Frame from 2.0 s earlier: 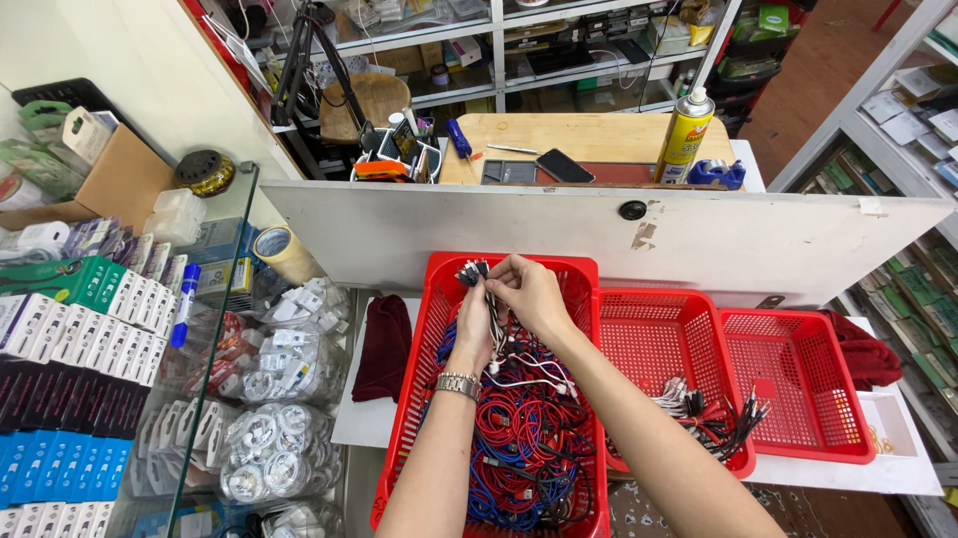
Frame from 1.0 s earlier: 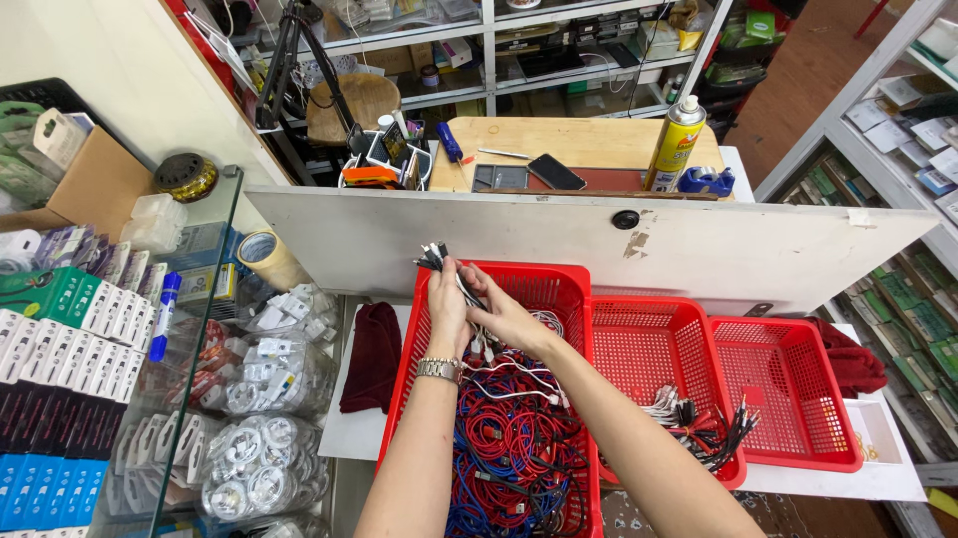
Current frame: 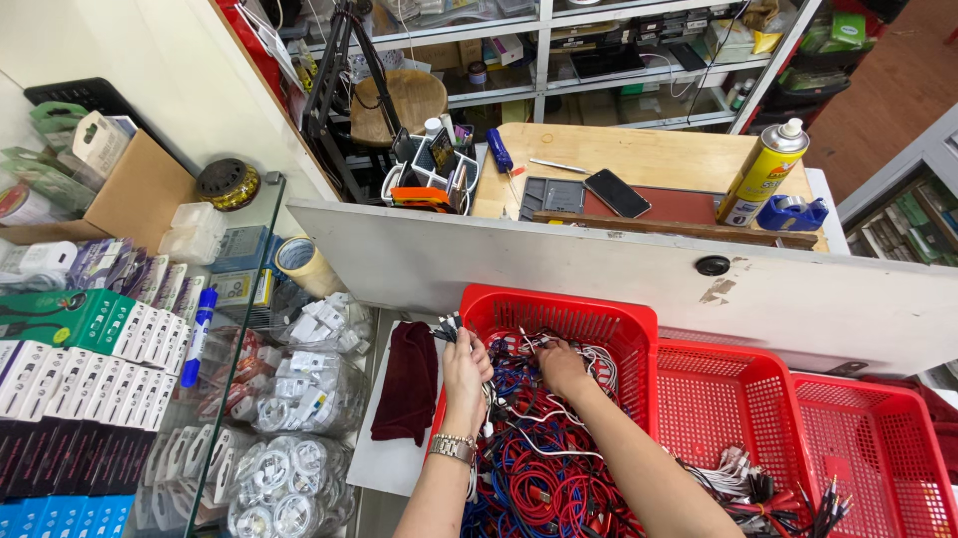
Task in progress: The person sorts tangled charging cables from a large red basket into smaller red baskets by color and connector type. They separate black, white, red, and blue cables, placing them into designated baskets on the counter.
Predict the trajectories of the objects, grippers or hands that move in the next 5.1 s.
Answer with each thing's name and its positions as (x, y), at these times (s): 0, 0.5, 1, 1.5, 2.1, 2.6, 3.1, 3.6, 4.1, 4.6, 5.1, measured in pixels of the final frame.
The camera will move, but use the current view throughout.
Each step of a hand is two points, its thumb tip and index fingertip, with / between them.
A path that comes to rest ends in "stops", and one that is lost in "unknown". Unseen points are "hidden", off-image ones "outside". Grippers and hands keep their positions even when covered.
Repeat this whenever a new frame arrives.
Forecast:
bundle of black and white cables: (464, 353) (472, 343) (479, 352) (526, 363) (495, 361) (477, 361) (496, 372) (522, 366) (491, 343) (443, 343) (414, 366)
short white cable: hidden (554, 310) (579, 317) (571, 324) (596, 362) (550, 342) (630, 339) (535, 357) (514, 353) (505, 356) hidden
left hand: (460, 329)/(474, 342) (465, 320)/(479, 331) (477, 325)/(492, 337) (557, 338)/(551, 354) (511, 330)/(530, 331) (480, 326)/(502, 337) (519, 357)/(528, 370) (529, 333)/(548, 344) (493, 309)/(509, 326) (433, 303)/(455, 320) (410, 325)/(424, 345)
right hand: (552, 368)/(543, 354) (569, 331)/(567, 320) (585, 330)/(580, 337) (572, 368)/(567, 349) (628, 315)/(610, 315) (577, 373)/(576, 375) (629, 325)/(603, 329) (547, 350)/(543, 346) (537, 362)/(521, 341) (560, 389)/(537, 387) (593, 457)/(591, 457)

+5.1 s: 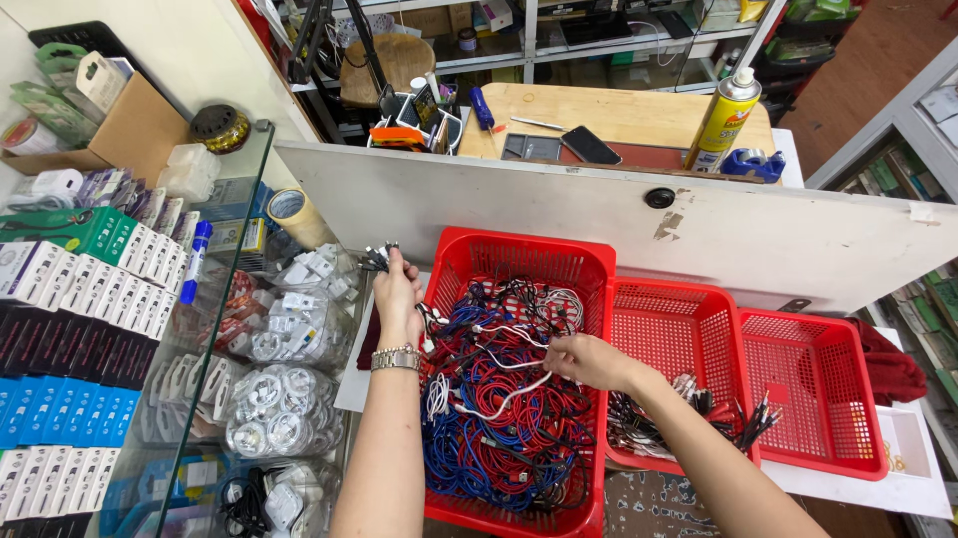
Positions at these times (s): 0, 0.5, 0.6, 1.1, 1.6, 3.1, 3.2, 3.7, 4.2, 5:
bundle of black and white cables: (397, 285) (435, 274) (445, 275) (451, 275) (557, 281) (829, 363) (826, 358) (807, 341) (695, 308) (803, 356)
yellow rubber band: hidden hidden hidden hidden hidden hidden hidden (889, 380) (734, 293) (849, 350)
left hand: (393, 250)/(405, 268) (435, 246)/(447, 267) (445, 244)/(455, 264) (455, 247)/(463, 267) (577, 278)/(568, 294) (848, 350)/(849, 367) (846, 348)/(847, 364) (827, 327)/(836, 344) (727, 297)/(715, 306) (846, 351)/(833, 360)
right hand: (549, 359)/(549, 362) (538, 314)/(550, 309) (525, 321)/(532, 314) (555, 320)/(557, 318) (545, 265)/(548, 245) (873, 434)/(869, 430) (873, 434)/(870, 431) (899, 363)/(895, 370) (744, 298)/(737, 301) (872, 352)/(858, 350)

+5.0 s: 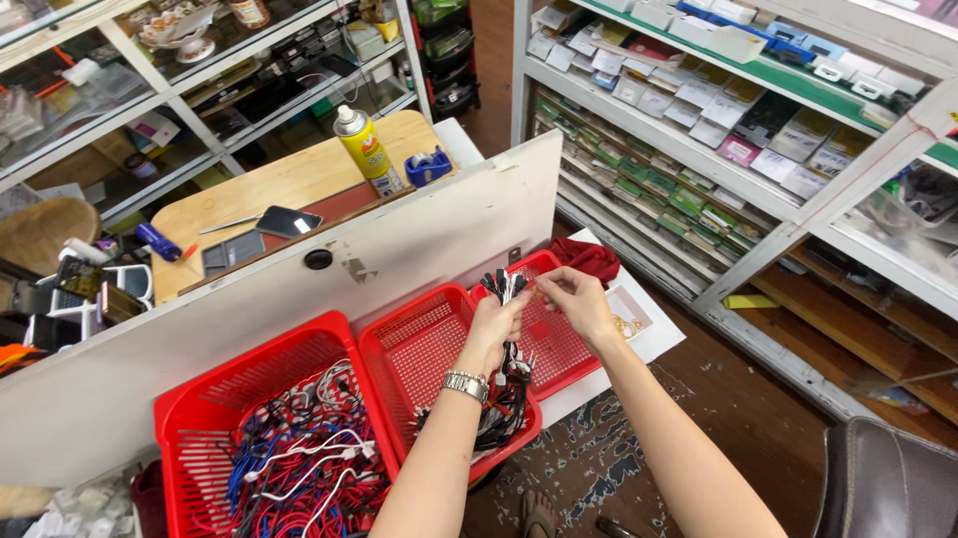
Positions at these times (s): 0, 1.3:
bundle of black and white cables: (504, 314) (477, 302)
left hand: (526, 293)/(523, 304) (493, 282)/(486, 297)

